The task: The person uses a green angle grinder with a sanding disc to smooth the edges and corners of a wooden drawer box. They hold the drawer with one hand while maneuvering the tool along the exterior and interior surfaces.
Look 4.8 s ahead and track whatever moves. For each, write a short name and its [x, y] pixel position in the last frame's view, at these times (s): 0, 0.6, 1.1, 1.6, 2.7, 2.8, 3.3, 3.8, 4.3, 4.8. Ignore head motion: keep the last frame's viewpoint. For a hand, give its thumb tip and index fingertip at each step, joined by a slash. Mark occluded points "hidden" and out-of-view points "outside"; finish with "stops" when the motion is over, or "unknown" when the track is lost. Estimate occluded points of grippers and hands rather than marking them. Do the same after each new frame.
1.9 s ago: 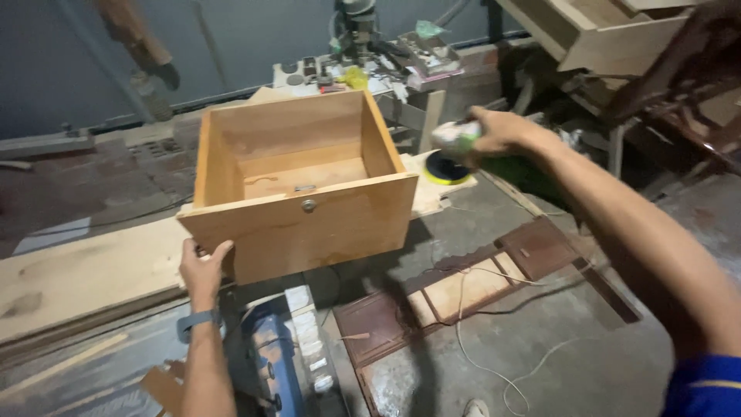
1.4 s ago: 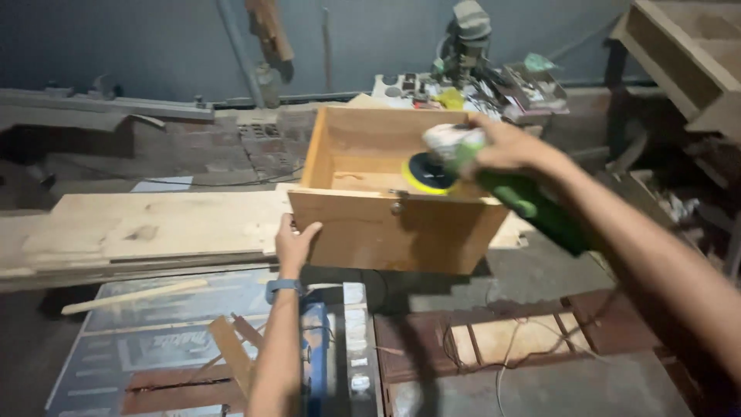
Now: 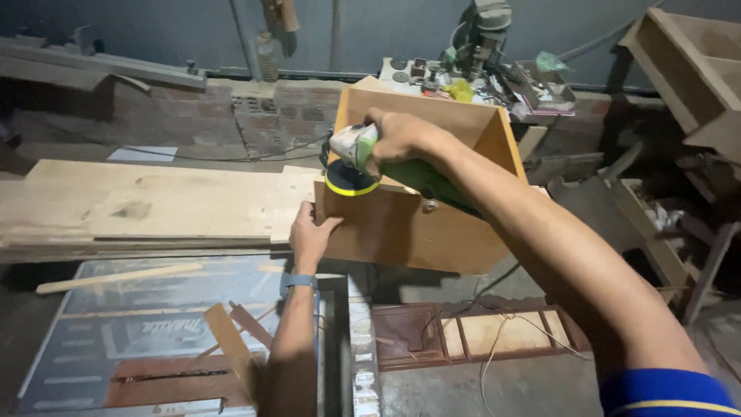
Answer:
wooden drawer box: [423, 191] [418, 189] [415, 191] [412, 191] [429, 195] [428, 192] [432, 191] [408, 193] stops
green angle grinder with sanding disc: [391, 168] [470, 182] [480, 188] [515, 205] [671, 246] [678, 248] [653, 244] [548, 218] [546, 217] [634, 240]
left hand: [342, 220]/[320, 217] [344, 218]/[319, 218] [344, 218]/[319, 215] [340, 219]/[316, 216] [418, 213]/[425, 183] [422, 211]/[434, 187] [365, 171]/[351, 159] [322, 203]/[310, 201] stops
right hand: [373, 179]/[366, 128] [445, 189]/[440, 139] [456, 195]/[452, 143] [493, 209]/[488, 163] [636, 230]/[653, 182] [645, 232]/[658, 185] [604, 238]/[622, 183] [524, 212]/[517, 163] [519, 213]/[518, 168] [603, 235]/[611, 187]

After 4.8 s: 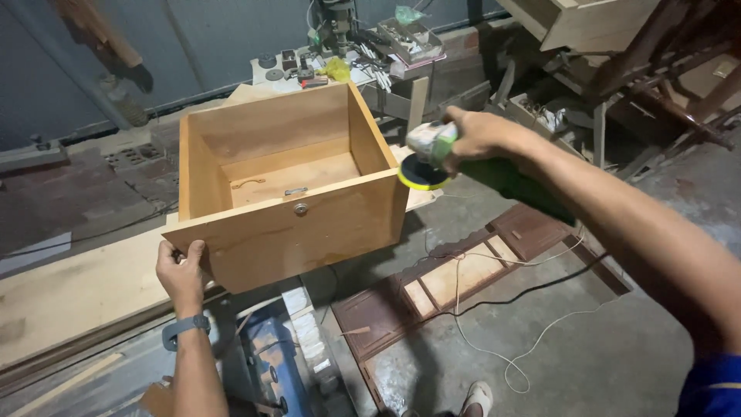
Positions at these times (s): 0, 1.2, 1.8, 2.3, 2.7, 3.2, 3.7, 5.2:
wooden drawer box: [287, 195] [295, 193] [293, 190] [292, 191] [295, 190] [295, 193] [290, 191] [348, 150]
green angle grinder with sanding disc: [472, 166] [373, 163] [240, 188] [227, 194] [292, 181] [370, 177] [456, 164] [546, 293]
left hand: [201, 241]/[186, 249] [213, 241]/[194, 250] [214, 240]/[196, 249] [216, 238]/[199, 242] [215, 239]/[198, 245] [211, 242]/[195, 247] [203, 243]/[189, 252] [367, 168]/[344, 174]
right hand: [444, 173]/[442, 125] [342, 178]/[331, 123] [209, 208]/[192, 152] [199, 214]/[184, 166] [266, 200]/[251, 151] [342, 185]/[331, 139] [427, 169]/[424, 124] [547, 270]/[547, 270]

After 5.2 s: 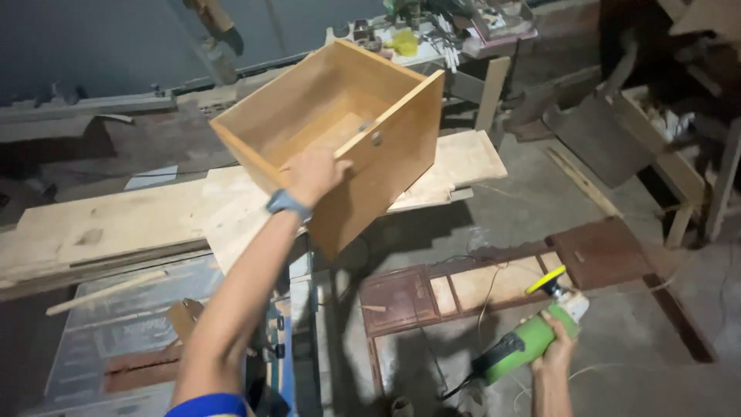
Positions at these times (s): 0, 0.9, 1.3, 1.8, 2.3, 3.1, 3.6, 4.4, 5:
wooden drawer box: [336, 141] [327, 127] [327, 127] [349, 119] [358, 118] [362, 122] [358, 125] [350, 117] [340, 111]
green angle grinder with sanding disc: [533, 338] [484, 349] [470, 351] [467, 366] [469, 354] [453, 333] [453, 251] [475, 191] [471, 174]
left hand: [350, 162]/[330, 163] [408, 126]/[380, 136] [327, 170]/[326, 144] [366, 133]/[336, 136] [369, 124]/[332, 130] [391, 145]/[366, 144] [342, 161]/[328, 153] [368, 196]/[384, 164] [373, 193]/[385, 173]
right hand: [542, 314]/[544, 314] [501, 330]/[502, 330] [484, 335]/[483, 334] [480, 348]/[492, 351] [486, 341]/[500, 344] [468, 316]/[486, 322] [459, 224]/[507, 237] [483, 169]/[506, 173] [476, 153]/[508, 153]

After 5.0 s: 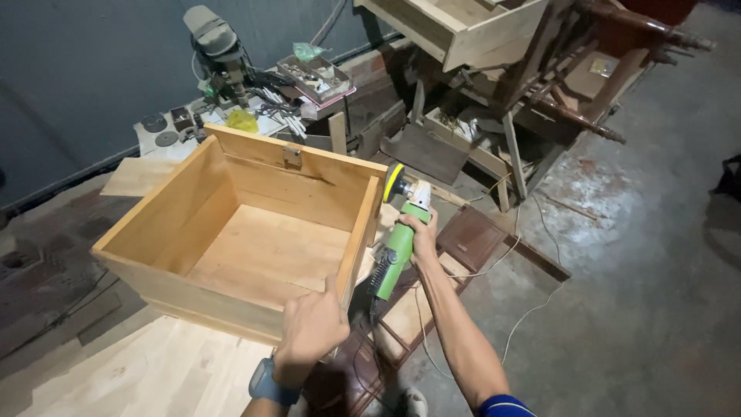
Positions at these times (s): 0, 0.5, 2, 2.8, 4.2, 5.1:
wooden drawer box: [249, 237] [250, 230] [261, 233] stops
green angle grinder with sanding disc: [402, 237] [402, 238] [402, 244] [401, 249] [400, 254] [394, 246]
left hand: [334, 311]/[332, 280] [334, 311]/[330, 285] [314, 326]/[299, 299] [312, 326]/[298, 299] [303, 331]/[289, 297] [311, 327]/[296, 300]
right hand: [400, 218]/[421, 206] [399, 218]/[421, 202] [397, 229]/[411, 214] [394, 234]/[409, 216] [394, 237]/[411, 219] [387, 230]/[408, 207]

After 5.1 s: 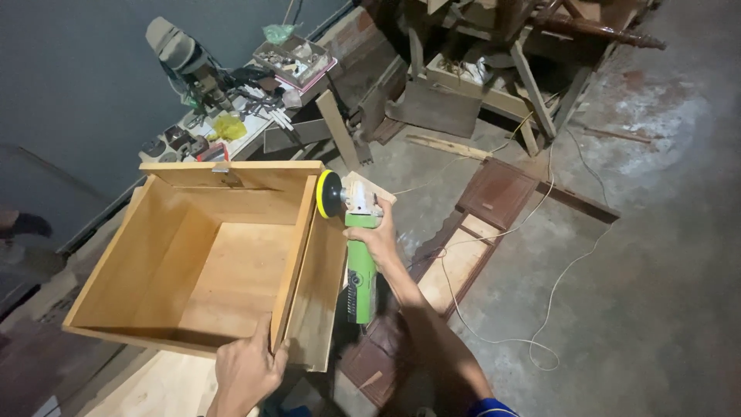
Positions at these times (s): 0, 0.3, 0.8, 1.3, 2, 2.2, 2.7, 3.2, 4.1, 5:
wooden drawer box: [218, 264] [219, 265] [216, 262] [225, 260] [230, 273] stops
green angle grinder with sanding disc: [360, 248] [367, 253] [365, 247] [402, 256] [396, 268] [389, 264] [392, 275] [387, 267] [393, 282] [390, 274]
left hand: [285, 346]/[268, 320] [283, 346]/[265, 323] [284, 348]/[267, 323] [314, 307]/[283, 272] [318, 320]/[315, 293] [316, 322]/[316, 292] [310, 330]/[316, 290] [310, 331]/[318, 294] [306, 332]/[316, 300] [312, 329]/[315, 292]
right hand: [345, 234]/[372, 200] [354, 239]/[379, 208] [351, 234]/[375, 203] [393, 239]/[411, 219] [386, 255]/[410, 229] [379, 250]/[404, 220] [382, 261]/[405, 234] [377, 249]/[406, 220] [385, 264]/[409, 240] [379, 259]/[401, 231]

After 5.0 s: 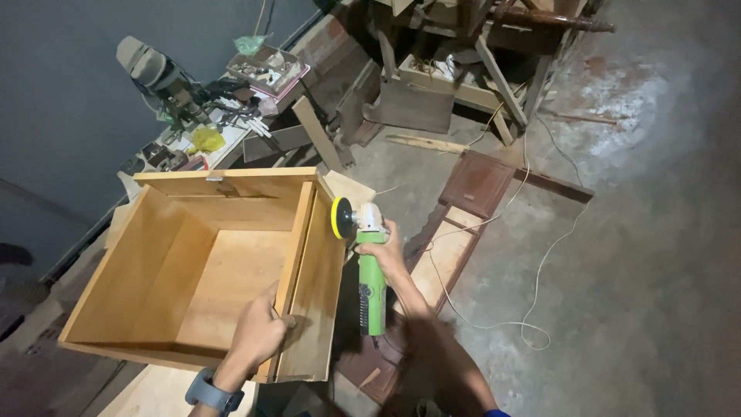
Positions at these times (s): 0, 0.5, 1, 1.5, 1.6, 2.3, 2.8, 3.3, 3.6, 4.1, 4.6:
green angle grinder with sanding disc: [370, 264] [381, 272] [376, 275] [374, 275] [373, 278] [375, 278] [372, 273] [377, 286] [377, 270] [359, 241] [368, 266]
left hand: [295, 318]/[296, 284] [292, 322]/[295, 286] [291, 325]/[298, 296] [289, 323]/[294, 293] [290, 323]/[296, 291] [292, 323]/[296, 294] [296, 322]/[297, 290] [295, 324]/[297, 289] [294, 325]/[296, 294] [295, 322]/[294, 288] [288, 327]/[296, 299]
right hand: [358, 250]/[378, 222] [369, 257]/[389, 235] [365, 261]/[383, 238] [363, 261]/[378, 240] [362, 264]/[381, 239] [364, 263]/[382, 241] [362, 257]/[379, 235] [368, 269]/[385, 252] [365, 252]/[386, 232] [343, 225]/[368, 189] [357, 251]/[378, 225]

